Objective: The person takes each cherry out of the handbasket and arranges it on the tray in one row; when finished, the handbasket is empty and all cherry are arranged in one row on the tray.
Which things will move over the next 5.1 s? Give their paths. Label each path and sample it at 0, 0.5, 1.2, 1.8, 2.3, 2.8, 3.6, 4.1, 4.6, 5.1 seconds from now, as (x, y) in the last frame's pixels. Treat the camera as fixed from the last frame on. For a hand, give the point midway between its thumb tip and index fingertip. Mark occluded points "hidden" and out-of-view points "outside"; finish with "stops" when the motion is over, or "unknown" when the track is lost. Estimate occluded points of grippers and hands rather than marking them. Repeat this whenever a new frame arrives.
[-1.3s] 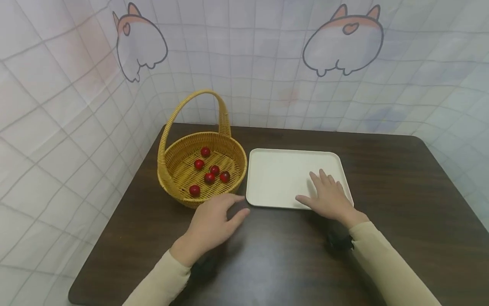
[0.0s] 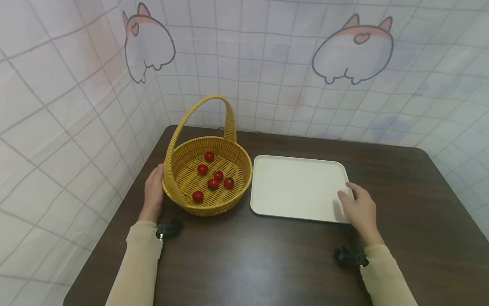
dark red cherry: (228, 184) (228, 184) (228, 184) (225, 185) (222, 186) (227, 176) (267, 167) (268, 182) (263, 184) (262, 184)
right hand: (340, 184) (284, 170) (225, 177) (223, 184) (221, 187) (224, 175) (262, 166) (264, 181) (260, 183) (259, 184)

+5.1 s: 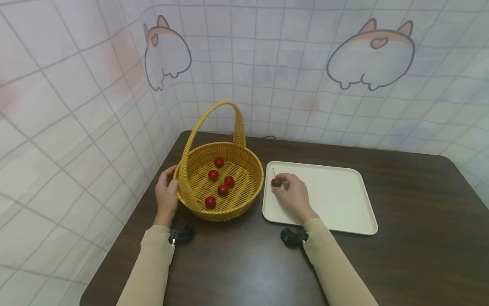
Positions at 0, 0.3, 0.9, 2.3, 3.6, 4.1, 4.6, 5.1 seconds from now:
dark red cherry: (223, 190) (223, 190) (223, 190) (223, 190) (221, 196) (219, 190) (234, 179) (261, 173)
right hand: (273, 182) (272, 182) (272, 182) (226, 184) (221, 197) (219, 192) (232, 181) (259, 175)

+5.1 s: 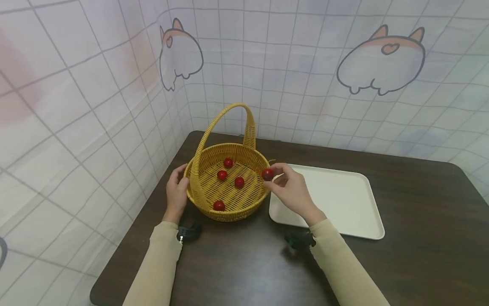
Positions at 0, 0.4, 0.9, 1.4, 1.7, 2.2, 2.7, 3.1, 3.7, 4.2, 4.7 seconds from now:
dark red cherry: (267, 174) (290, 176) (298, 181) (296, 184) (295, 184) stops
right hand: (265, 176) (287, 177) (296, 182) (294, 184) (294, 184) (293, 184) (292, 184) (292, 183) (291, 183) (291, 183) (292, 174)

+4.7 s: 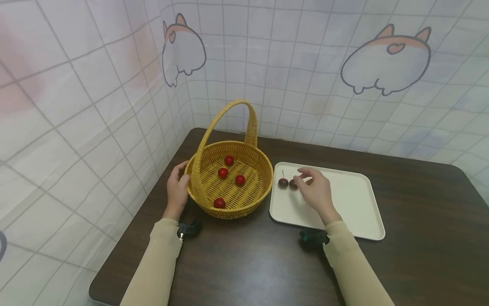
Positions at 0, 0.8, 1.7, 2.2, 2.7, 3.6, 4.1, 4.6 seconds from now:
red cherry: (219, 203) (219, 203) (219, 203) (218, 203) (216, 200) (237, 181) (257, 177) (282, 171)
right hand: (294, 173) (234, 172) (216, 195) (217, 201) (214, 199) (233, 182) (253, 176) (277, 169)

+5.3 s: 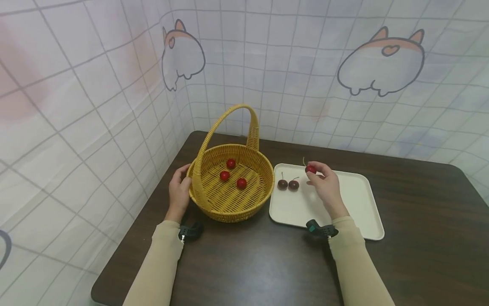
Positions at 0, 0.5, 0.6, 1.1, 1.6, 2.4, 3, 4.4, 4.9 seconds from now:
red cherry: (310, 170) (311, 178) (310, 178) (311, 182) (308, 184) (305, 185) stops
right hand: (304, 168) (306, 174) (305, 175) (306, 180) (303, 183) (301, 184) (301, 184) (298, 162) (263, 163)

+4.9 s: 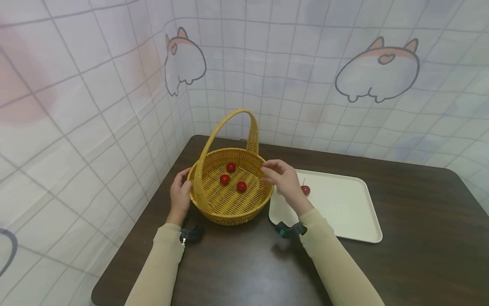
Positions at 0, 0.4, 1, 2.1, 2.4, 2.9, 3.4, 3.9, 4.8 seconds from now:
red cherry: (241, 186) (241, 186) (241, 186) (241, 188) (237, 185) (234, 175) (253, 180) (271, 182) (318, 179)
right hand: (262, 166) (248, 168) (239, 175) (236, 189) (233, 185) (231, 176) (248, 179) (266, 180) (311, 178)

